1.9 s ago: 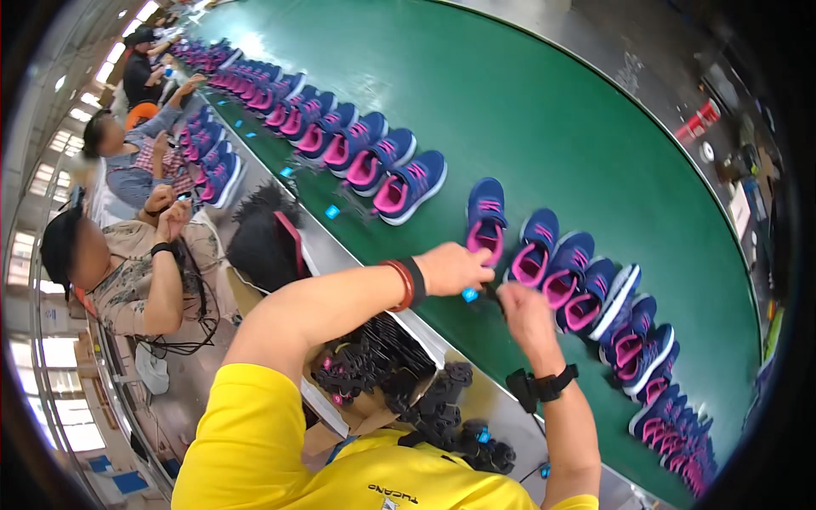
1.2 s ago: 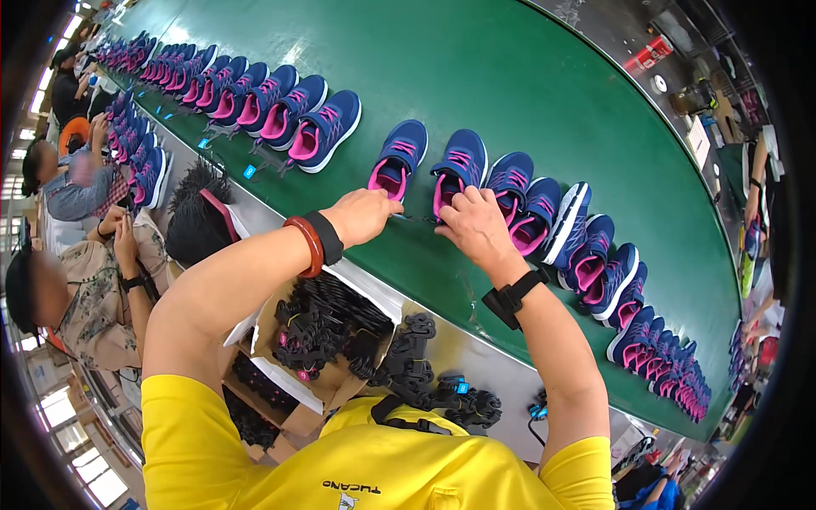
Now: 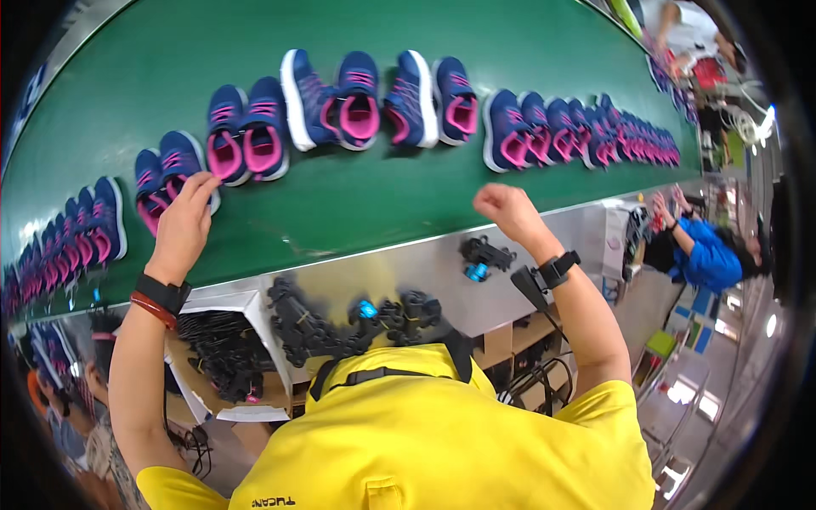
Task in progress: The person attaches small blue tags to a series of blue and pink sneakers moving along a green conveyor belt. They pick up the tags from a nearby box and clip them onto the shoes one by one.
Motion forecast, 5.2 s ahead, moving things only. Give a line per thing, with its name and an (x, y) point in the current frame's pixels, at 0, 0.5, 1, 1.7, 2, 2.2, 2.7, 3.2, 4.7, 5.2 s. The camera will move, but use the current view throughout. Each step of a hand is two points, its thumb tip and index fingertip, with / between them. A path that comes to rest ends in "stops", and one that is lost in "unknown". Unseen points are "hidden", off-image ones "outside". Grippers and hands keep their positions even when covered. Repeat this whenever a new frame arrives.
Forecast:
navy and pink sneaker: (186, 168) (159, 173) stops
navy and pink sneaker: (227, 134) (224, 148) (210, 159) (207, 160) (206, 158) (208, 158) (209, 168) (201, 171) (192, 171) (192, 171)
navy and pink sneaker: (265, 127) (265, 127) (265, 127) (265, 127) (265, 127) (265, 127) (248, 136) (238, 143) (228, 147) (228, 147)
navy and pink sneaker: (306, 99) (306, 99) (306, 99) (306, 99) (306, 99) (306, 99) (306, 99) (306, 99) (291, 130) (286, 132)
black plastic hanger with blue tag: (486, 258) (486, 262) (270, 229) (251, 233) (233, 238) (235, 235) (237, 207) (229, 216) (218, 225) (218, 225)
black plastic hanger with blue tag: hidden hidden hidden hidden hidden hidden hidden hidden (410, 211) (330, 223)
left hand: (203, 208)/(214, 179) (229, 198)/(237, 186) (234, 210)/(238, 203) (232, 211)/(236, 205) (223, 210)/(234, 188) (229, 229)/(245, 196) (223, 230)/(237, 202) (219, 239)/(236, 206) (308, 182)/(311, 172) (305, 183)/(307, 176)
right hand: (478, 209)/(480, 206) (504, 271)/(506, 257) (286, 229)/(284, 226) (263, 237)/(258, 238) (248, 234)/(247, 239) (251, 213)/(247, 209) (279, 192)/(277, 178) (271, 186)/(261, 177) (428, 216)/(418, 201) (340, 223)/(329, 204)

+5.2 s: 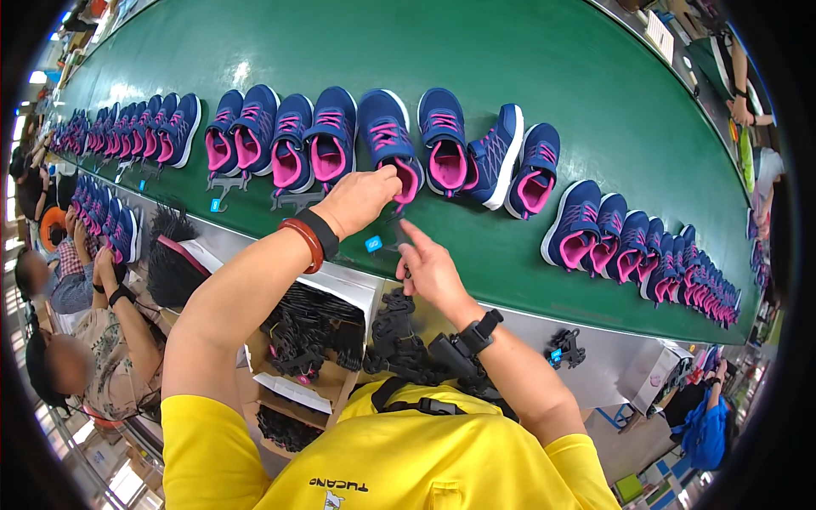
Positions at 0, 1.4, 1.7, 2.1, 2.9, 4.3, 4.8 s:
navy and pink sneaker: (389, 143) (368, 145) (379, 156) stops
navy and pink sneaker: (444, 140) (421, 148) stops
navy and pink sneaker: (493, 157) (493, 157) (493, 157) (484, 151) (463, 160) (460, 166) (459, 171)
black plastic hanger with blue tag: (395, 241) (383, 211) (379, 215) (373, 221) stops
black plastic hanger with blue tag: hidden hidden hidden (580, 352) (515, 282) (478, 222) (485, 227)
left hand: (388, 196)/(393, 190) (346, 215)/(383, 195) (434, 209)/(450, 183) (468, 196)/(452, 173) (430, 206)/(439, 201) (432, 226)/(459, 209) (445, 226)/(462, 215)
right hand: (404, 246)/(402, 224) (430, 202)/(426, 180) (571, 284)/(574, 278) (576, 367)/(591, 350) (518, 290)/(512, 272) (511, 218)/(514, 210) (506, 224)/(512, 218)

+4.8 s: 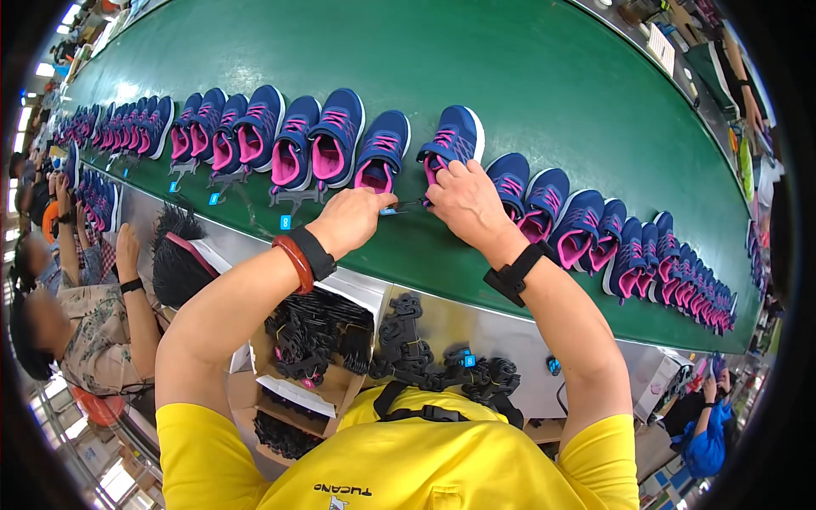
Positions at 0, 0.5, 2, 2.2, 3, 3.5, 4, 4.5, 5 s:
navy and pink sneaker: (381, 154) (398, 150) stops
navy and pink sneaker: (504, 191) (504, 191) (495, 200) (492, 200) (488, 202) (497, 201) (504, 193) stops
navy and pink sneaker: (576, 228) (576, 228) (576, 228) (576, 228) (576, 228) (576, 228) (576, 228) (573, 230) (560, 228)
black plastic hanger with blue tag: (404, 207) (420, 224) stops
black plastic hanger with blue tag: hidden hidden (500, 291) (488, 290) (500, 256) (508, 264) stops
black plastic hanger with blue tag: hidden hidden hidden hidden hidden hidden hidden (593, 361) (564, 313)
left hand: (372, 209)/(392, 199) (366, 208)/(403, 186) (467, 248)/(467, 246) (466, 245)/(467, 243) (448, 258)/(477, 242) (462, 258)/(487, 246) (526, 265)/(547, 255) (547, 266)/(553, 261) (539, 276)/(545, 270)
right hand: (435, 206)/(441, 200) (519, 238)/(523, 225) (499, 301)/(496, 276) (484, 303)/(483, 276) (525, 255)/(528, 245) (521, 250)/(522, 240) (610, 323)/(616, 317) (595, 376)/(605, 363) (577, 325)/(572, 311)

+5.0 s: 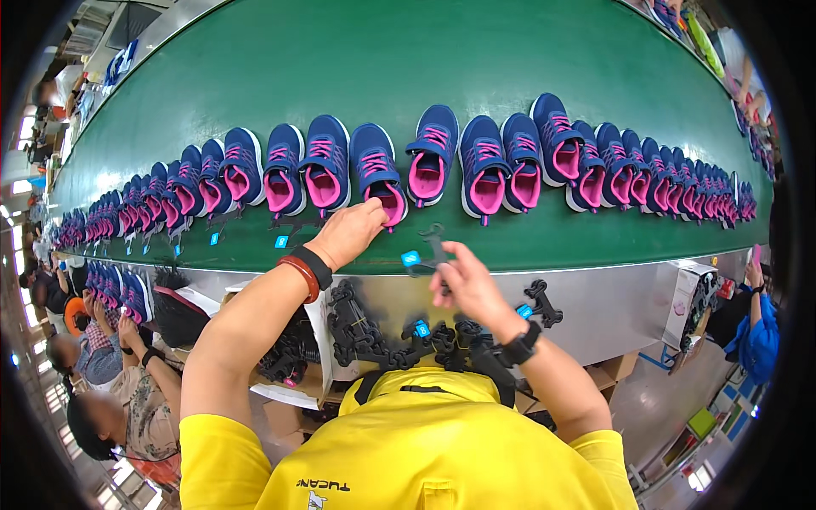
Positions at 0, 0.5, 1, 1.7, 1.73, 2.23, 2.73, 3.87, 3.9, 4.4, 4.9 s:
navy and pink sneaker: (377, 172) (376, 171) (362, 173) (353, 168) stops
navy and pink sneaker: (432, 154) (432, 154) (422, 155) (413, 153) (408, 152) (389, 162) stops
navy and pink sneaker: (483, 166) (483, 166) (483, 166) (483, 166) (483, 166) (483, 166) (459, 178) (463, 178) (465, 178) (455, 178) (450, 183)
navy and pink sneaker: (520, 162) (520, 162) (520, 162) (520, 162) (520, 162) (520, 162) (520, 162) (520, 162) (520, 162) (504, 163) (500, 167)
black plastic hanger with blue tag: (431, 258) (388, 250) (390, 217) (379, 220) (373, 219) (358, 227) stops
black plastic hanger with blue tag: hidden hidden hidden hidden hidden (550, 304) (552, 304) (458, 263) (461, 264) (469, 223) (468, 228)
left hand: (379, 227)/(381, 219) (379, 226)/(393, 211) (360, 234)/(382, 211) (348, 235)/(373, 210) (345, 234)/(372, 207) (417, 226)/(440, 207) (442, 226)/(447, 216) (447, 228)/(460, 217) (448, 230)/(467, 218) (438, 236)/(457, 220) (438, 236)/(451, 225)
right hand: (443, 267)/(440, 252) (396, 252)/(392, 252) (431, 208)/(427, 194) (409, 205)/(403, 196) (407, 203)/(400, 193) (554, 297)/(560, 284) (566, 306)/(576, 301) (462, 266)/(459, 273) (468, 263)/(465, 272) (498, 221)/(498, 206) (496, 229)/(500, 219)

